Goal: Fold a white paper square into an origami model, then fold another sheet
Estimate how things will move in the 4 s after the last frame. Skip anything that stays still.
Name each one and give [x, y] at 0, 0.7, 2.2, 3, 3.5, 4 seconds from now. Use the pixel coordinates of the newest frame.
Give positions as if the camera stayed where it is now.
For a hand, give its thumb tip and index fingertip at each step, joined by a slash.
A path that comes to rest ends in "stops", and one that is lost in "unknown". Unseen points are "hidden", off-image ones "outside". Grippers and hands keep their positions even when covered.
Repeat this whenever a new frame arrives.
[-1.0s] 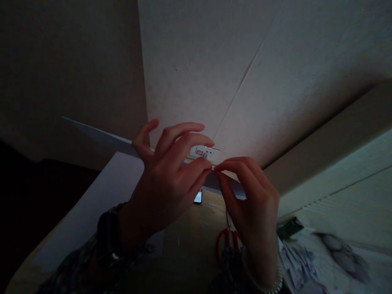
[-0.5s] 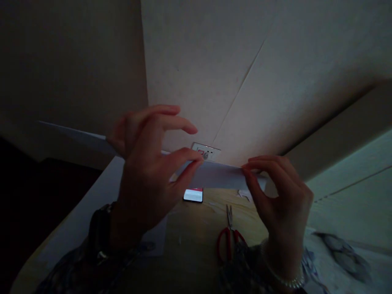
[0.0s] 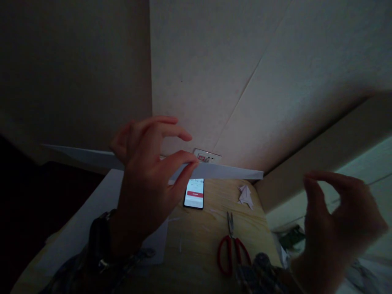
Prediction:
folded white paper sheet: [205, 171] [220, 181] [226, 190] [227, 184] [234, 180] [240, 188]
left hand: [194, 158]/[199, 168] [211, 169]/[212, 176] [209, 174]/[211, 180] [197, 167]/[196, 173] [169, 151]/[168, 155] [168, 153]/[164, 147]
right hand: [306, 177]/[301, 173] [241, 176]/[236, 178] [250, 181]/[245, 182] [275, 180]/[275, 183] unknown

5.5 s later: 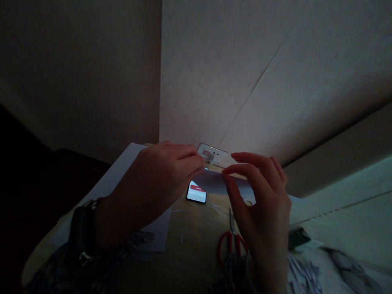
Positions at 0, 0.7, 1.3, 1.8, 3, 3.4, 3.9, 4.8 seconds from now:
folded white paper sheet: [214, 181] [224, 185] [207, 168] [211, 174] [222, 153] [202, 152] [219, 168] [226, 155]
left hand: [201, 165]/[198, 173] [192, 159]/[189, 166] [180, 150]/[176, 154] [185, 151]/[191, 136] [185, 145]/[182, 149] [165, 134]/[159, 138] [173, 152]/[167, 153] [200, 147]/[196, 145]
right hand: [230, 174]/[225, 174] [251, 175]/[247, 177] [244, 175]/[244, 165] [250, 176]/[247, 180] [270, 175]/[276, 171] [280, 191]/[272, 186] [282, 196]/[281, 194] [298, 177]/[284, 160]

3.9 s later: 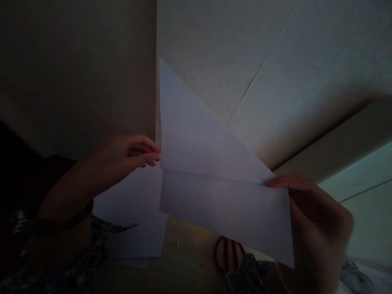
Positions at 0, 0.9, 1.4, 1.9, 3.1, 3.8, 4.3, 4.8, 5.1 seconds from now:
folded white paper sheet: [211, 167] [218, 154] [197, 118] [207, 139] [213, 166] [216, 186] [212, 198] [207, 203] [212, 209]
left hand: [166, 153]/[161, 154] [192, 147]/[188, 146] [162, 119]/[161, 104] [168, 121]/[165, 105] [157, 151]/[153, 157] [151, 151]/[150, 157] [149, 154]/[155, 158] [148, 146]/[149, 154] [148, 144]/[146, 152]
right hand: [272, 192]/[271, 190] [286, 173]/[273, 158] [253, 169]/[250, 150] [248, 166]/[247, 167] [260, 178]/[264, 181] [264, 188]/[268, 185] [292, 205]/[279, 188] [305, 199]/[281, 187] [282, 188]/[280, 195]

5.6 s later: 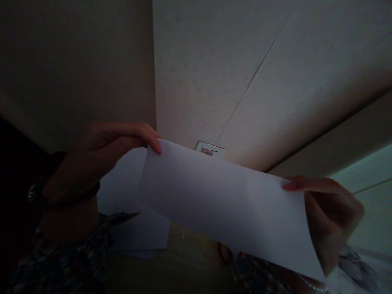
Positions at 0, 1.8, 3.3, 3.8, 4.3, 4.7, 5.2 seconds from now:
folded white paper sheet: [224, 204] [236, 192] [218, 180] [229, 192] [230, 207] [221, 202] [230, 216]
left hand: [147, 139]/[155, 154] [185, 167]/[184, 165] [215, 197]/[226, 141] [221, 179]/[227, 178] [218, 171]/[219, 175] [217, 175]/[218, 182] [217, 179]/[221, 187]

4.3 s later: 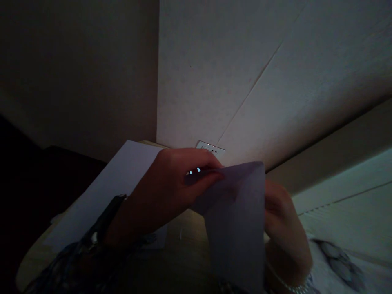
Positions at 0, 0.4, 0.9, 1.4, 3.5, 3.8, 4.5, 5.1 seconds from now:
folded white paper sheet: [234, 211] [224, 205] [234, 220] [232, 223] [221, 202] [216, 218] [213, 219] [215, 223]
left hand: [222, 173]/[223, 178] [221, 178]/[222, 185] [221, 181]/[224, 190] [223, 184]/[227, 193] [239, 208]/[240, 193] [218, 189]/[229, 188] [219, 188]/[223, 198] [222, 182]/[225, 188]

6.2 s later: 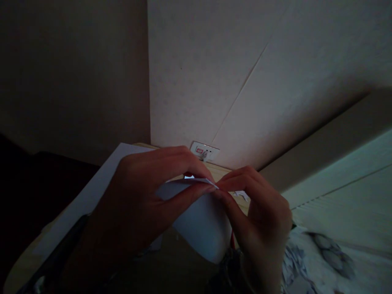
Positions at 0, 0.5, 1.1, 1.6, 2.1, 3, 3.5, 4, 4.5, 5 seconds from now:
folded white paper sheet: [203, 222] [203, 222] [205, 213] [205, 209] [195, 167] [217, 172] [206, 190] [199, 196] [196, 204] [206, 204]
left hand: [211, 178]/[210, 187] [209, 177]/[210, 189] [205, 171]/[206, 179] [202, 163]/[201, 172] [166, 133]/[165, 137] [180, 151]/[179, 154] [185, 160]/[190, 163] [196, 159]/[198, 169] [203, 166]/[202, 181] [206, 175]/[209, 185]
right hand: [215, 187]/[216, 198] [212, 186]/[212, 196] [214, 181]/[215, 192] [215, 181]/[214, 191] [233, 174]/[229, 181] [258, 174]/[266, 150] [233, 176]/[228, 182] [232, 179]/[224, 184] [230, 172]/[224, 185] [230, 174]/[224, 186]

